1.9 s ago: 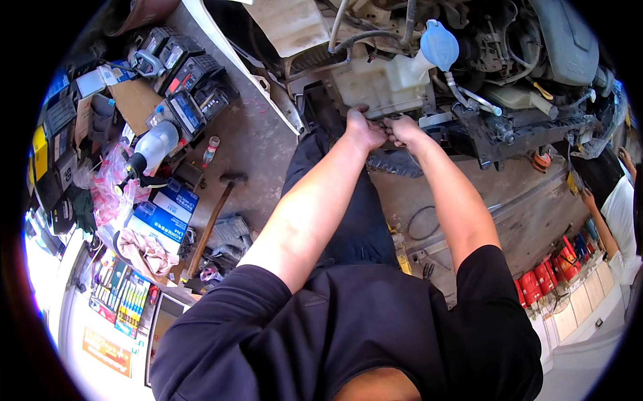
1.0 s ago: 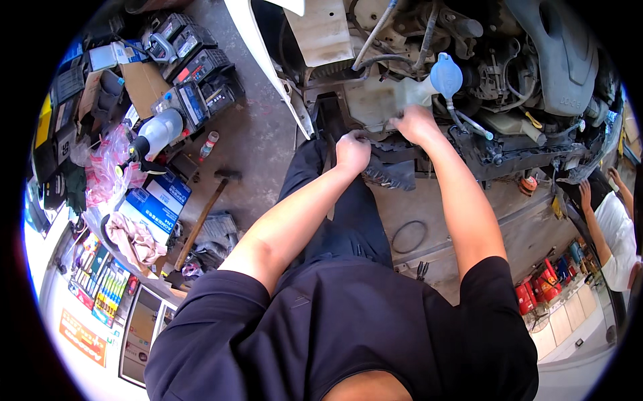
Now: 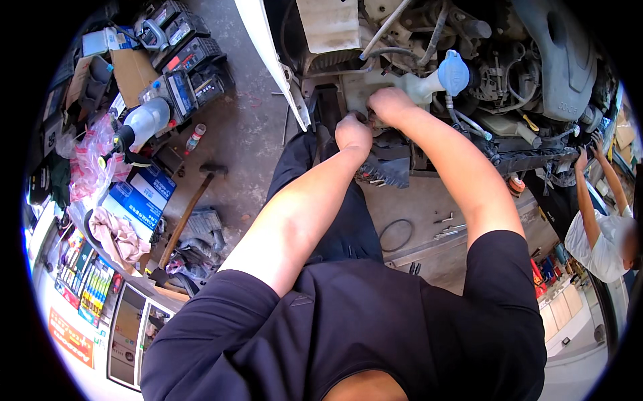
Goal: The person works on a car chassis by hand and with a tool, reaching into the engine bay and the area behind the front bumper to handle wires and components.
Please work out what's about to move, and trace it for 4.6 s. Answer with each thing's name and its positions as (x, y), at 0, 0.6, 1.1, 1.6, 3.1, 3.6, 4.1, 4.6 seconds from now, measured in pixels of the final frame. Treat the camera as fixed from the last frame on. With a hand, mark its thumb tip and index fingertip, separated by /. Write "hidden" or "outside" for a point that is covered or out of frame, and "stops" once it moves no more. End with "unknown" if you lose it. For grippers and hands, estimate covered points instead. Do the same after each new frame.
thin black rubber hose: (368, 113) (363, 108) (347, 72) (343, 72) (319, 61) (372, 78) (346, 65) (368, 47)
long grey hose: (387, 22) (387, 22) (387, 22) (387, 22) (387, 22) (387, 22) (387, 22) outside
left hand: (371, 122)/(362, 122) (371, 122)/(361, 119) (365, 89)/(358, 93) (364, 83)/(363, 86) (315, 53)/(321, 57) (376, 78)/(367, 87) (334, 71)/(328, 68) (355, 26)/(359, 10)
right hand: (376, 114)/(375, 109) (371, 112)/(372, 103) (361, 80)/(367, 74) (369, 74)/(371, 70) (365, 133)/(366, 123) (405, 103)/(403, 86) (379, 81)/(378, 77) (367, 60)/(368, 52)

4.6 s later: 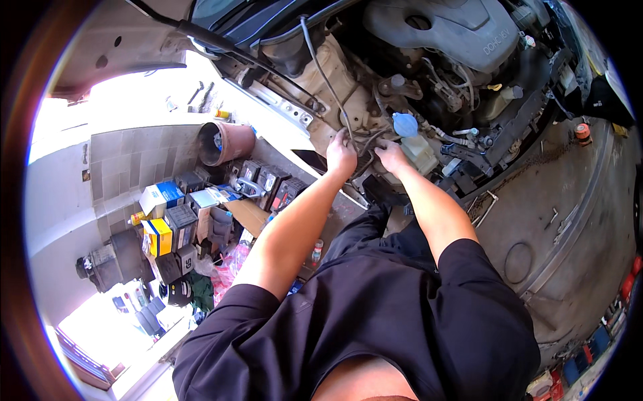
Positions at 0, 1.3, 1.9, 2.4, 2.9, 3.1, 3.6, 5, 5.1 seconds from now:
thin black rubber hose: (368, 143) (357, 123) (350, 131) (353, 133) hidden hidden hidden (357, 157) (357, 158)
left hand: (349, 141)/(345, 130) (338, 117)/(342, 114) (329, 125)/(332, 118) (320, 117)/(322, 110) (318, 113)/(318, 110) stops
right hand: (375, 150)/(374, 143) (358, 123)/(357, 119) (345, 136)/(345, 133) (352, 137)/(352, 133) (360, 137)/(360, 135) (361, 140)/(363, 134) (358, 141)/(359, 135) (349, 139)/(354, 134) (348, 138)/(353, 133)

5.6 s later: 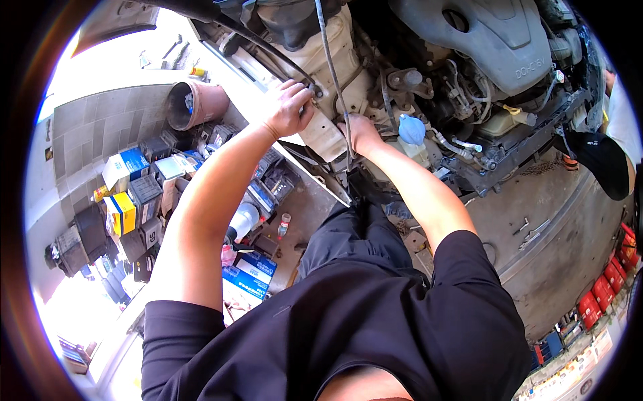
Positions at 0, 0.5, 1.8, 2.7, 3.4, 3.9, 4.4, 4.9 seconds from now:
thin black rubber hose: (346, 152) (346, 154) (357, 156) (355, 156) (335, 147) (334, 141) (342, 138) (323, 144)
right hand: (338, 125)/(344, 125) (337, 124)/(342, 120) (338, 128)/(342, 123) (338, 124)/(343, 123) (337, 124)/(342, 120) (345, 112)/(346, 112) (348, 106)/(348, 111) (338, 115)/(341, 114)

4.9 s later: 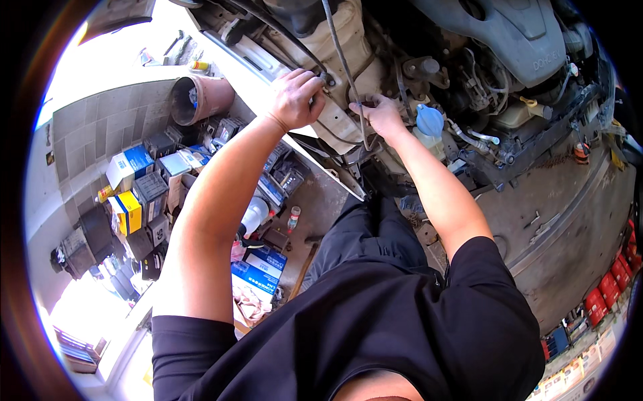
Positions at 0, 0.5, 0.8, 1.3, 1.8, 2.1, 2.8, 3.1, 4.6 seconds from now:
thin black rubber hose: (337, 135) (334, 137) (339, 139) (330, 140) (369, 103) (368, 120) hidden hidden hidden
long grey hose: (345, 65) (345, 65) (345, 65) (322, 59) (346, 71) stops
right hand: (352, 104)/(355, 104) (368, 122)/(369, 120) (358, 122)/(360, 119) (330, 144)/(333, 135) (377, 113)/(376, 105) (370, 119)/(376, 119) (356, 117)/(361, 115) (357, 115)/(359, 111) (347, 109)/(354, 114)

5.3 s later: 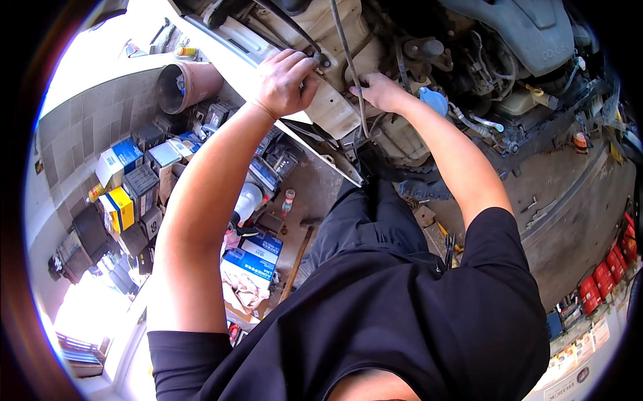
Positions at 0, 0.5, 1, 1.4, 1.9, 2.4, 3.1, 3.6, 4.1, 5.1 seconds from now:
thin black rubber hose: (376, 122) (349, 107) (360, 96) (357, 91) (352, 92) (352, 95) (339, 91) (340, 89) (343, 88) hidden
right hand: (349, 89)/(354, 89) (370, 77)/(365, 80) (354, 94)/(359, 90) (352, 95)/(358, 90) (350, 96)/(356, 90) (350, 97)/(353, 90) (352, 97)/(350, 95) (351, 93)/(356, 91) (350, 92)/(362, 93) (349, 90)/(357, 89)

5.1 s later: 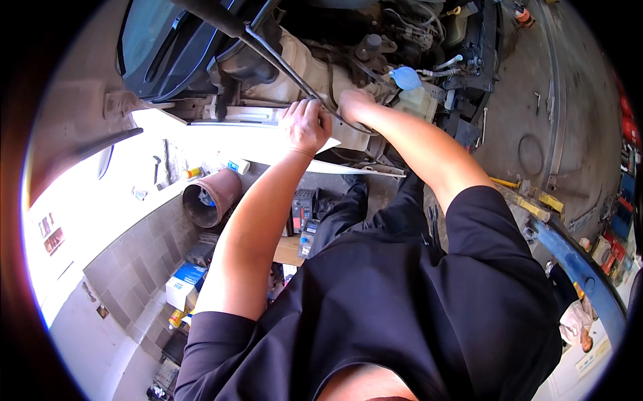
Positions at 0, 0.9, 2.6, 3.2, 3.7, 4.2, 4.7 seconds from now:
right hand: (345, 112)/(349, 109) (347, 110)/(351, 106) (332, 104)/(335, 100) (335, 109)/(339, 107) (337, 114)/(341, 110) (351, 119)/(347, 109) (355, 111)/(354, 107)

